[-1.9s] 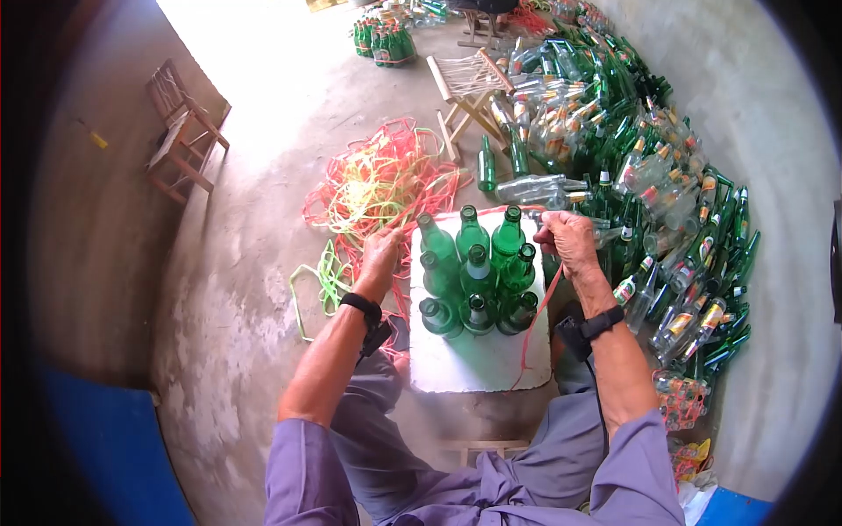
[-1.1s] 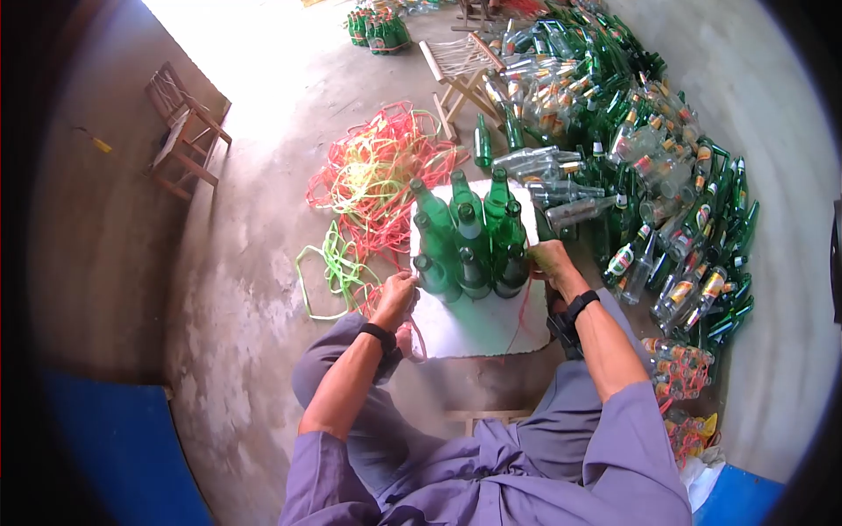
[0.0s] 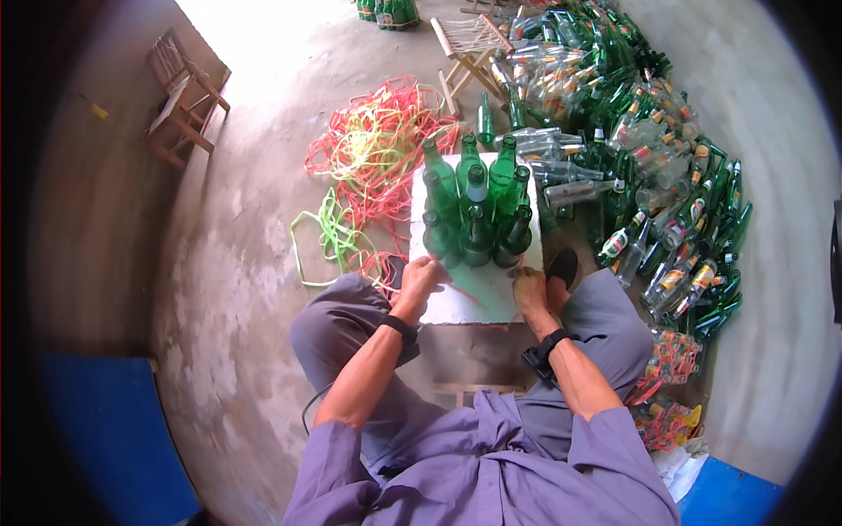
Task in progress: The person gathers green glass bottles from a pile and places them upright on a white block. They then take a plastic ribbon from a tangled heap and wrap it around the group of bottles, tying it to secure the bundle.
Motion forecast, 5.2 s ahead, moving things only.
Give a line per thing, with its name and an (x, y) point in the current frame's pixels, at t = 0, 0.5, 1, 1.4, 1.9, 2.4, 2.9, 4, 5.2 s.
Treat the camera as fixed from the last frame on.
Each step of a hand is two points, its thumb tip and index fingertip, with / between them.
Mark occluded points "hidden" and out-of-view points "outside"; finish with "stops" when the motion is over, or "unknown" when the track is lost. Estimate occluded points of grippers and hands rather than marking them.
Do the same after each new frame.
red plastic ribbon: (455, 285) (456, 289) (455, 291) (451, 287) (441, 288) (487, 275) (477, 281) (468, 275) (462, 269)
right hand: (520, 271)/(510, 275) (512, 272)/(503, 278) (506, 268)/(500, 272) (498, 272)/(489, 277) (488, 275)/(480, 281) (456, 287)/(449, 297) (431, 299)/(433, 305) (463, 278)/(458, 282) (445, 282)/(441, 289)

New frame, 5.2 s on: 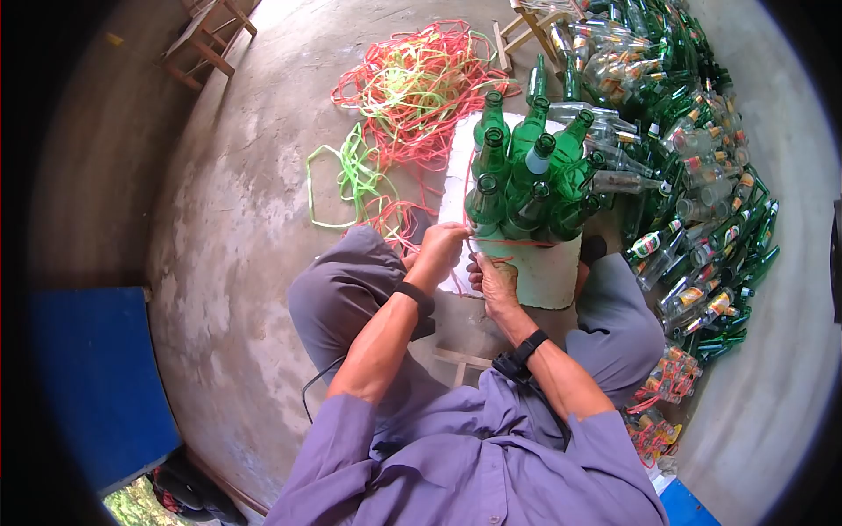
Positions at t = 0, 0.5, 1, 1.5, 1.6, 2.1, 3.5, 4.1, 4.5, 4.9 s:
red plastic ribbon: (500, 242) (504, 244) (503, 246) (502, 245) (502, 245) (498, 242) (498, 239) (498, 238) (498, 242) (472, 239)
right hand: (478, 253)/(471, 259) (478, 252)/(472, 261) (479, 249)/(475, 259) (477, 246)/(473, 252) (471, 256)/(469, 263) (468, 260)/(461, 271) (477, 253)/(472, 252) (478, 239)/(478, 239) (483, 239)/(483, 242) (474, 250)/(467, 254)

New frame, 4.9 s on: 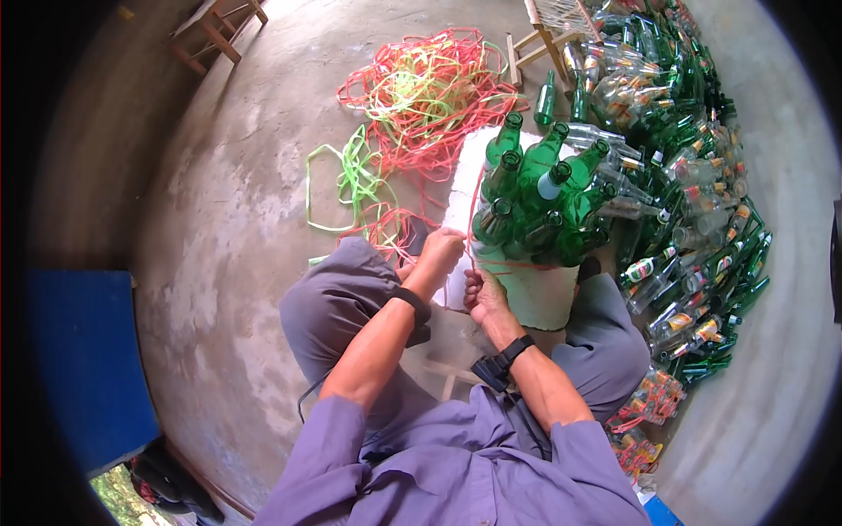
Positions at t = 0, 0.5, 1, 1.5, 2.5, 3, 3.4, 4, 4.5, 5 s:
red plastic ribbon: (474, 256) (474, 252) (479, 249) (479, 246) (479, 256) (475, 242) (474, 237) (476, 246) stops
left hand: (463, 244)/(463, 237) (463, 237)/(464, 237) (466, 241)/(467, 236) (468, 230)/(468, 228) (470, 249)/(471, 251) (472, 249)/(477, 249) (470, 250)/(478, 248) (472, 252)/(478, 253) stops
right hand: (474, 267)/(467, 271) (476, 278)/(471, 282) (501, 276)/(496, 281) (506, 275)/(502, 281) (487, 283)/(490, 290) (461, 280)/(470, 282) (457, 251)/(464, 256) (482, 256)/(480, 261) (480, 253)/(476, 256) (480, 250)/(480, 253)

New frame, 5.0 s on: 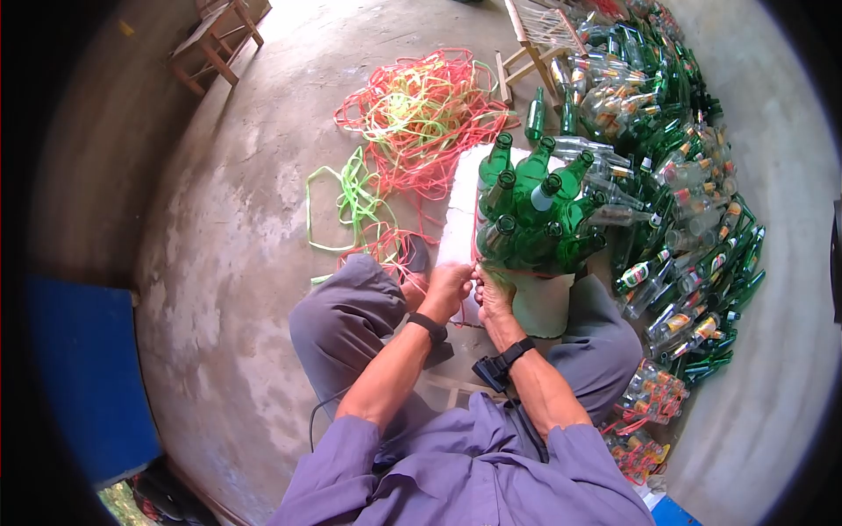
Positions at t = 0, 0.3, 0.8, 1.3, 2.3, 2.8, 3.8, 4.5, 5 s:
left hand: (471, 263)/(471, 265) (472, 263)/(470, 264) (474, 265)/(474, 261) (477, 265)/(475, 266) (471, 269)/(477, 268) (467, 269)/(463, 264) (456, 281)/(456, 285) (468, 290)/(468, 290) (476, 303)/(474, 297)
right hand: (479, 263)/(478, 266) (478, 265)/(477, 268) (479, 262)/(479, 270) (477, 266)/(477, 270) (481, 266)/(478, 280) (484, 267)/(479, 278) (466, 275)/(461, 282) (473, 260)/(468, 262) (472, 264)/(475, 258)

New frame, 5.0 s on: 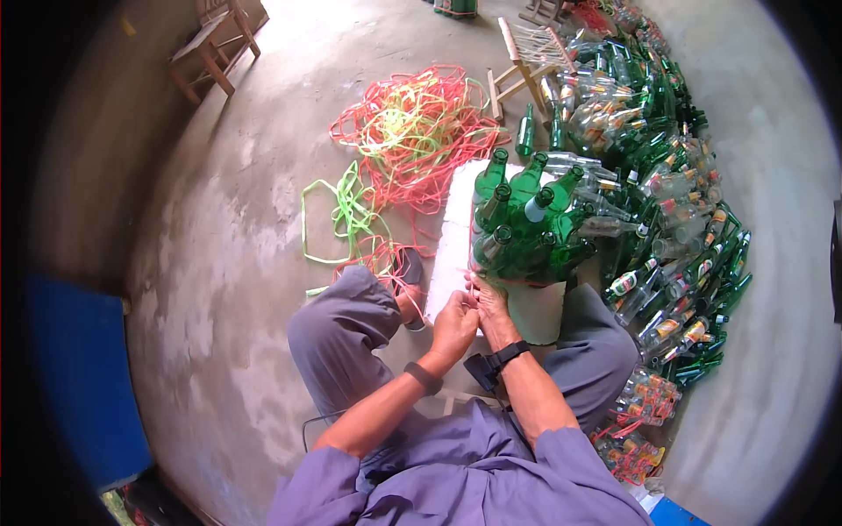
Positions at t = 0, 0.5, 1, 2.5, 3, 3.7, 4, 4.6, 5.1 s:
red plastic ribbon: (470, 279) (478, 309) (492, 325) (485, 254) (490, 247) (485, 250) (485, 258) (473, 246) (479, 235)
left hand: (473, 311)/(472, 305) (473, 333)/(465, 316) (479, 389)/(475, 366) (494, 282)/(502, 291) (494, 274)/(504, 285) (473, 263)/(486, 265) (483, 285)/(493, 291) (435, 260)/(448, 268) (419, 202)/(423, 218)
right hand: (468, 274)/(471, 269) (483, 285)/(478, 286) (496, 293)/(489, 294) (513, 254)/(512, 247) (517, 241)/(521, 231) (501, 228)/(507, 231) (500, 228)/(507, 233) (500, 230)/(502, 231) (500, 229)/(500, 232)

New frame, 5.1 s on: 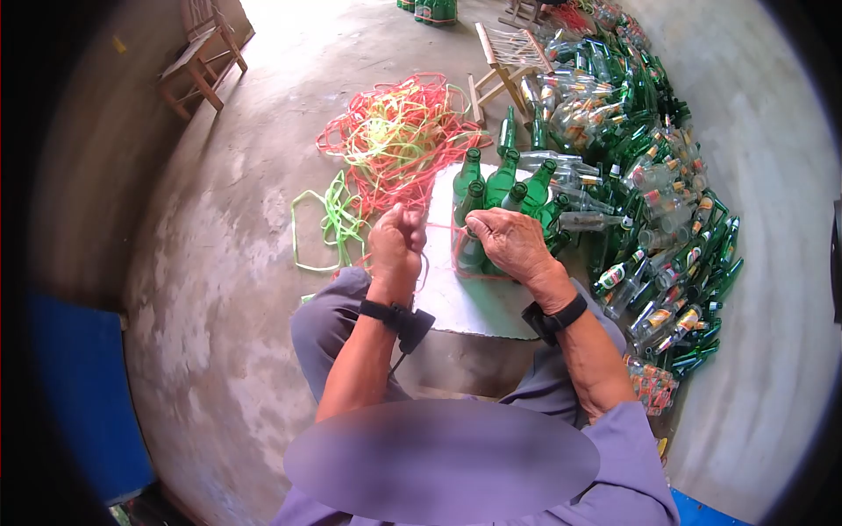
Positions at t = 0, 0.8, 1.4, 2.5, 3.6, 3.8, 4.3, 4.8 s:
red plastic ribbon: (454, 230) (488, 275) (479, 252) (479, 256) (466, 242) (472, 245) (479, 259) (482, 271)
left hand: (397, 203)/(401, 217) (475, 193)/(476, 221) (522, 288)/(510, 299) (493, 287)/(486, 311) (436, 238)/(440, 253) (474, 259)/(475, 276) (487, 280)/(487, 288) (488, 294)/(490, 283)
right hand: (473, 223)/(475, 226) (481, 223)/(482, 231) (475, 223)/(475, 226) (477, 223)/(476, 228) (477, 223)/(476, 230) (475, 225)/(473, 229) (480, 224)/(478, 228) (502, 260)/(495, 236)

